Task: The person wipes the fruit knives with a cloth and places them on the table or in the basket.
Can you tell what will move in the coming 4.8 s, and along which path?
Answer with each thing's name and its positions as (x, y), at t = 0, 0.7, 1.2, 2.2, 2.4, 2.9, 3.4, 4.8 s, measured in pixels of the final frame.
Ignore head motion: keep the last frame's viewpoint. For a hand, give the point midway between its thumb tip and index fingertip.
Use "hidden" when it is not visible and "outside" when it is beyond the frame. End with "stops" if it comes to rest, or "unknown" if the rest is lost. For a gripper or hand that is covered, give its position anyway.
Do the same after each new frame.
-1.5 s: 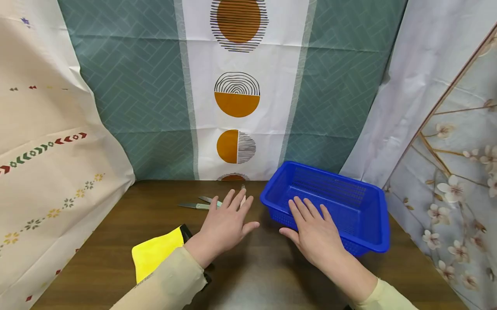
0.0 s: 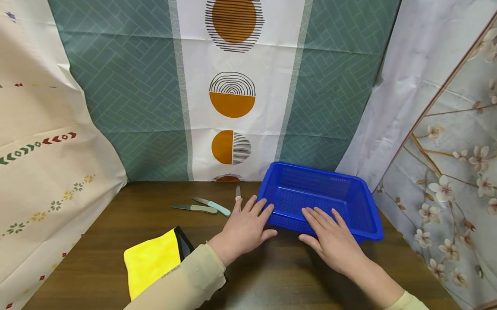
blue plastic basket: (318, 201) (322, 196) (327, 194) stops
yellow cloth with black trim: (155, 259) (155, 259) (155, 259) (155, 259) (155, 259) (155, 259) (155, 259) (174, 256)
left hand: (273, 219) (285, 225) (292, 226) (230, 218) (218, 222) (194, 229) (174, 239) (178, 247)
right hand: (299, 224) (313, 215) (319, 214) (283, 203) (270, 208) (242, 224) (235, 224) (226, 218)

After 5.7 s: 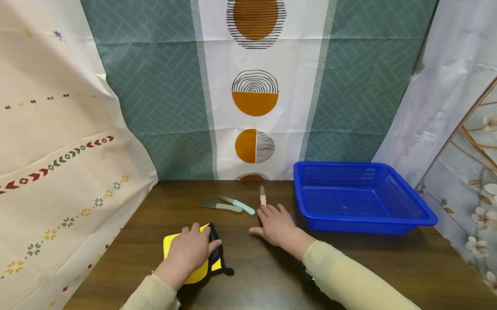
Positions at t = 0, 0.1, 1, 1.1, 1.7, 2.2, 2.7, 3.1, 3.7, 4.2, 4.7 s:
yellow cloth with black trim: (192, 254) (191, 253) (186, 244) (186, 242) (185, 242) (188, 242) (180, 243) (182, 243) (187, 242) (185, 242) (214, 213)
cream-handled fruit knife: (263, 200) (263, 200) (270, 207) (271, 208) (275, 208) (274, 208) (272, 209) (274, 212) (273, 216) (271, 217) (278, 211)
left hand: (210, 240) (212, 240) (225, 244) (226, 245) (223, 237) (217, 236) (218, 241) (211, 239) (209, 239) (209, 234) (235, 208)
right hand: (252, 221) (253, 222) (262, 232) (263, 234) (270, 221) (274, 219) (277, 218) (277, 222) (276, 222) (273, 221) (277, 214)

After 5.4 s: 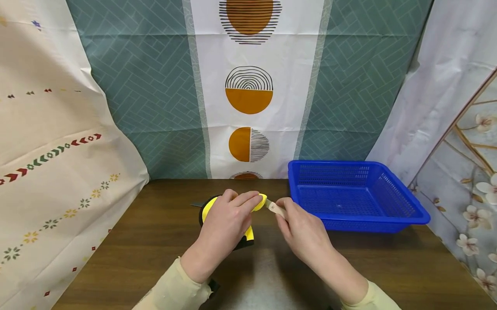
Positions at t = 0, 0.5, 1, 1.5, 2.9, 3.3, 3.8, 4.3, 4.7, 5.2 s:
yellow cloth with black trim: (225, 218) (226, 217) (225, 217) (220, 216) (217, 214) (225, 218) (225, 219) (223, 218) (219, 216) (214, 213)
left hand: (254, 206) (261, 210) (259, 209) (252, 206) (250, 202) (259, 208) (259, 210) (255, 208) (251, 205) (243, 198)

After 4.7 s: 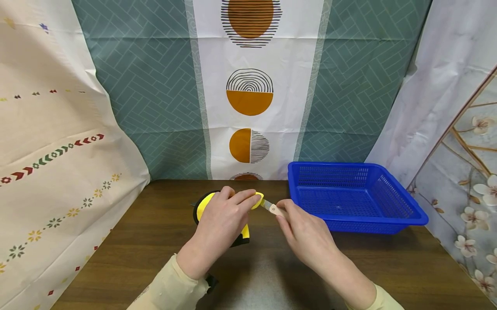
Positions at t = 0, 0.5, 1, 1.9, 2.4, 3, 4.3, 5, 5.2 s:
yellow cloth with black trim: (220, 215) (215, 212) (209, 211) (228, 220) (225, 219) (218, 215) (210, 211) (219, 216) (224, 218)
left hand: (251, 204) (243, 198) (236, 193) (260, 209) (258, 208) (249, 202) (237, 194) (251, 202) (257, 207)

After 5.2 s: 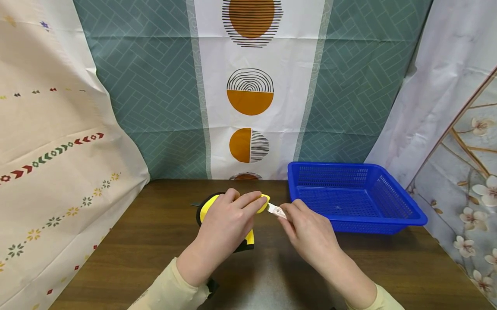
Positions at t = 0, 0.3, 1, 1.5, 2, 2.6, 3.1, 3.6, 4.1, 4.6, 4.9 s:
yellow cloth with black trim: (224, 218) (229, 220) (227, 220) (221, 216) (215, 212) (213, 211) (228, 220) (228, 220) (221, 216) (215, 213) (209, 210)
left hand: (257, 206) (263, 212) (260, 210) (252, 204) (244, 198) (242, 196) (262, 209) (261, 211) (251, 204) (245, 200) (238, 196)

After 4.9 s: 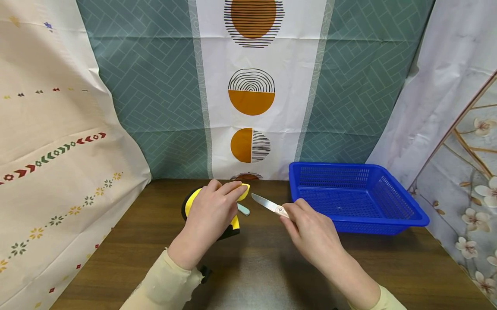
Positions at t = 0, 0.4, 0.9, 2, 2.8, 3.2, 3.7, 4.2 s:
yellow cloth with black trim: (210, 210) (217, 213) (229, 221) (219, 215) (209, 210) (205, 210) stops
cream-handled fruit knife: (280, 210) (279, 211) (279, 213) (280, 212) (294, 201) (323, 192) (343, 190) (356, 189)
left hand: (239, 195) (247, 198) (263, 211) (249, 202) (235, 196) (230, 198) stops
right hand: (279, 217) (278, 217) (278, 218) (278, 217) (293, 205) (324, 197) (344, 196) (358, 196)

